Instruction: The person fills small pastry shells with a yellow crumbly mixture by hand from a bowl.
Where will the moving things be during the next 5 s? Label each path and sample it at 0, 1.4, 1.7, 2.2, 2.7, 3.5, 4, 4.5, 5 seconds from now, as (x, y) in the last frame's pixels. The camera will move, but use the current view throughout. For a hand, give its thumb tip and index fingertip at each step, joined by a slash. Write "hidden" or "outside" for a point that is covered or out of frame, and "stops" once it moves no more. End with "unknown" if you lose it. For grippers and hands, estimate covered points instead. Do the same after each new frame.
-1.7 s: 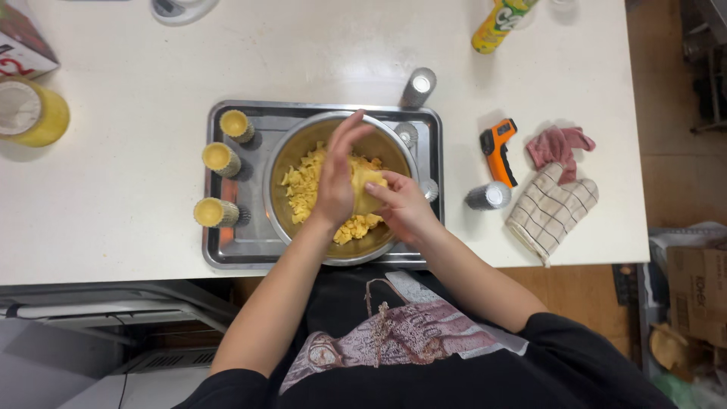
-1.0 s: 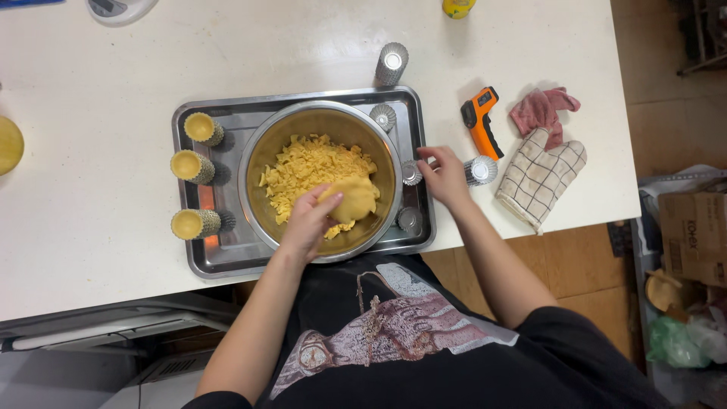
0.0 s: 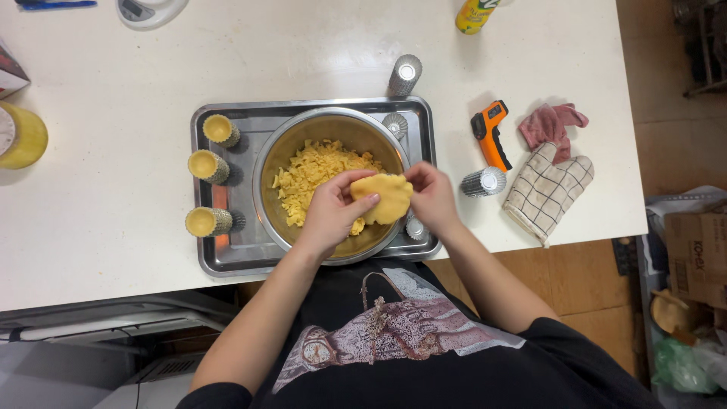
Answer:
piece of yellow pastry dough: (383, 197) (367, 191) (366, 189) (364, 185) (367, 183) (358, 186) (358, 190) (353, 187) (346, 185)
left hand: (375, 197)/(375, 175) (363, 189)/(357, 179) (364, 184)/(363, 185) (354, 177)/(352, 189) (356, 179)/(356, 181) (352, 182)/(354, 179) (352, 186)/(349, 179) (347, 188)/(348, 180) (341, 185)/(343, 185)
right hand: (401, 182)/(405, 180) (373, 201)/(371, 190) (368, 181)/(370, 177) (365, 186)/(364, 191) (369, 178)/(362, 182) (360, 181)/(361, 186) (360, 184)/(360, 186) (353, 185)/(353, 177) (349, 183)/(343, 182)

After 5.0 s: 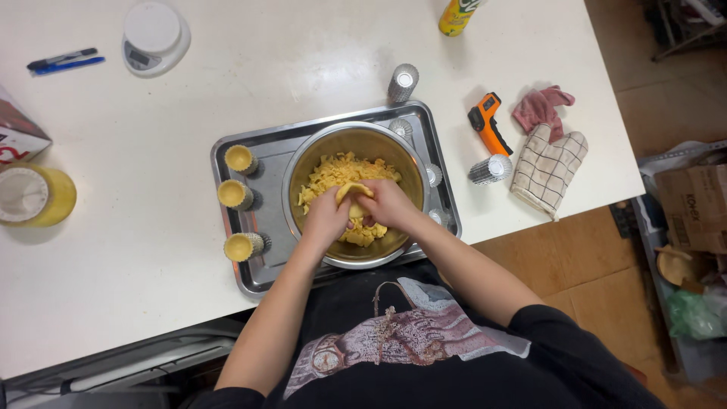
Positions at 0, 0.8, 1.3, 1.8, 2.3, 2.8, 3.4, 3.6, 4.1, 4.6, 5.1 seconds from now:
piece of yellow pastry dough: (354, 199) (359, 192) (362, 198) (360, 191) (365, 195) (367, 190) (365, 190) (363, 189) (372, 201) stops
left hand: (350, 200)/(352, 199) (357, 191)/(354, 197) (359, 193)/(354, 187) (353, 192)/(354, 188) (367, 192)/(365, 186) (367, 182)/(366, 176) (363, 190)/(362, 181) (365, 193)/(360, 179) (369, 199)/(374, 191) (366, 198)/(368, 189) (366, 200)/(365, 199)
right hand: (358, 196)/(351, 197) (364, 185)/(368, 186) (361, 192)/(356, 184) (369, 193)/(366, 176) (378, 195)/(379, 188) (373, 198)/(376, 201) (375, 213)/(375, 205) (377, 208)/(376, 203) (373, 201)/(373, 194) (391, 189)/(387, 182) (367, 196)/(371, 197)

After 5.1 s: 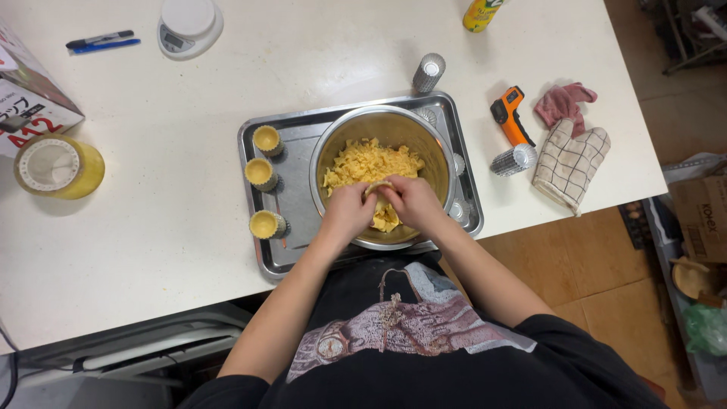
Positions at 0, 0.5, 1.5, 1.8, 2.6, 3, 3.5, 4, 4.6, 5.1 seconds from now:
right hand: (378, 193)/(383, 194) (381, 184)/(380, 190) (378, 188)/(375, 188) (381, 190)/(374, 184) (373, 189)/(370, 193) (375, 197)/(366, 191) (378, 197)/(368, 180) (372, 196)/(367, 195) (374, 194)/(367, 181) (377, 197)/(368, 193)

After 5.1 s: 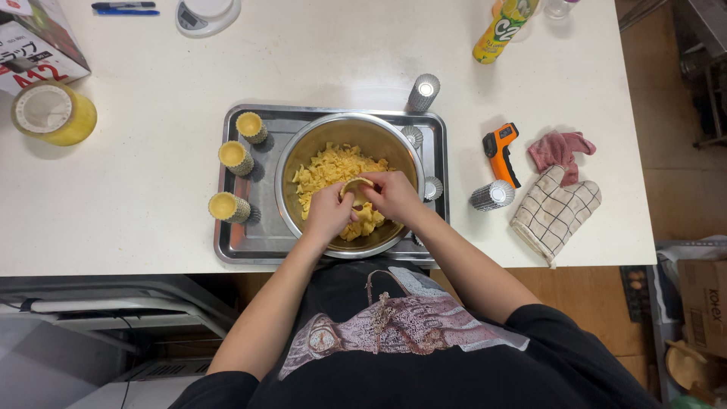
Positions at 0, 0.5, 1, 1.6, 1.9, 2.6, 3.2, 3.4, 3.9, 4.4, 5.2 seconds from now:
left hand: (352, 195)/(356, 197) (357, 187)/(364, 185) (356, 192)/(359, 189) (340, 176)/(349, 187) (348, 182)/(346, 177) (342, 185)/(342, 182) (345, 184)/(350, 185) (345, 182)/(345, 180) (346, 181)/(349, 199) (358, 184)/(351, 199) (355, 190)/(352, 201)
right hand: (362, 189)/(355, 184) (363, 185)/(357, 182) (365, 189)/(359, 178) (356, 191)/(349, 199) (363, 198)/(358, 188) (364, 201)/(358, 189) (364, 194)/(359, 189) (367, 197)/(368, 183) (361, 194)/(355, 192) (362, 190)/(357, 190) (360, 199)/(355, 199)

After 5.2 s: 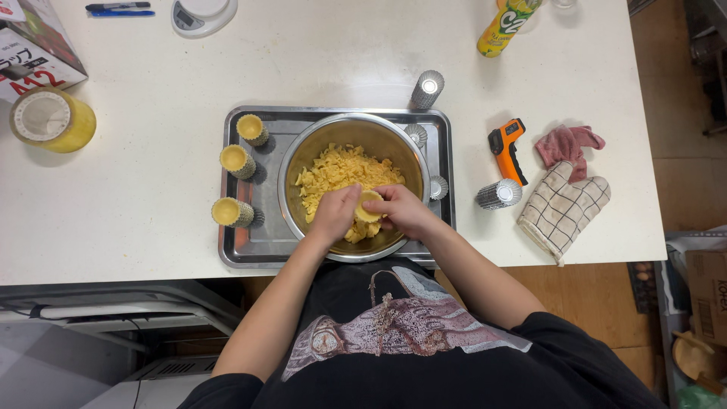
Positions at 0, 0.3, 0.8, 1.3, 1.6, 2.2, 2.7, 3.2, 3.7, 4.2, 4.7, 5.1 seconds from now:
left hand: (360, 194)/(357, 205) (347, 192)/(347, 182) (360, 196)/(350, 204) (363, 205)/(356, 217) (363, 208)/(365, 213) (360, 188)/(357, 200) (349, 180)/(361, 177) (351, 185)/(375, 188) (366, 197)/(364, 184) (360, 190)/(358, 189) (359, 195)/(355, 196) (355, 191)/(352, 193)
right hand: (365, 203)/(360, 203) (367, 202)/(362, 199) (371, 203)/(364, 197) (370, 200)/(369, 186) (372, 197)/(370, 187) (371, 205)/(364, 201) (369, 199)/(368, 191) (364, 199)/(359, 187) (370, 194)/(372, 192) (369, 194)/(377, 197) (366, 196)/(365, 195) (363, 192)/(359, 183)

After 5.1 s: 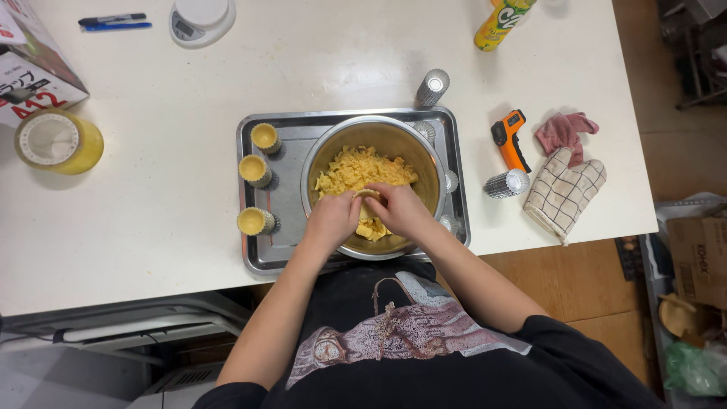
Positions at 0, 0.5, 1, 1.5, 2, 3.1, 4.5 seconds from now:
left hand: (360, 199)/(356, 201) (363, 197)/(358, 192) (353, 190)/(357, 183) (356, 186)/(357, 194) (358, 188)/(356, 197) (372, 202)/(363, 195) (365, 197)/(359, 212)
right hand: (369, 200)/(364, 191) (365, 197)/(363, 185) (368, 193)/(362, 181) (367, 195)/(364, 197) (375, 197)/(373, 196) (377, 199)/(378, 194) (372, 207)/(370, 206)

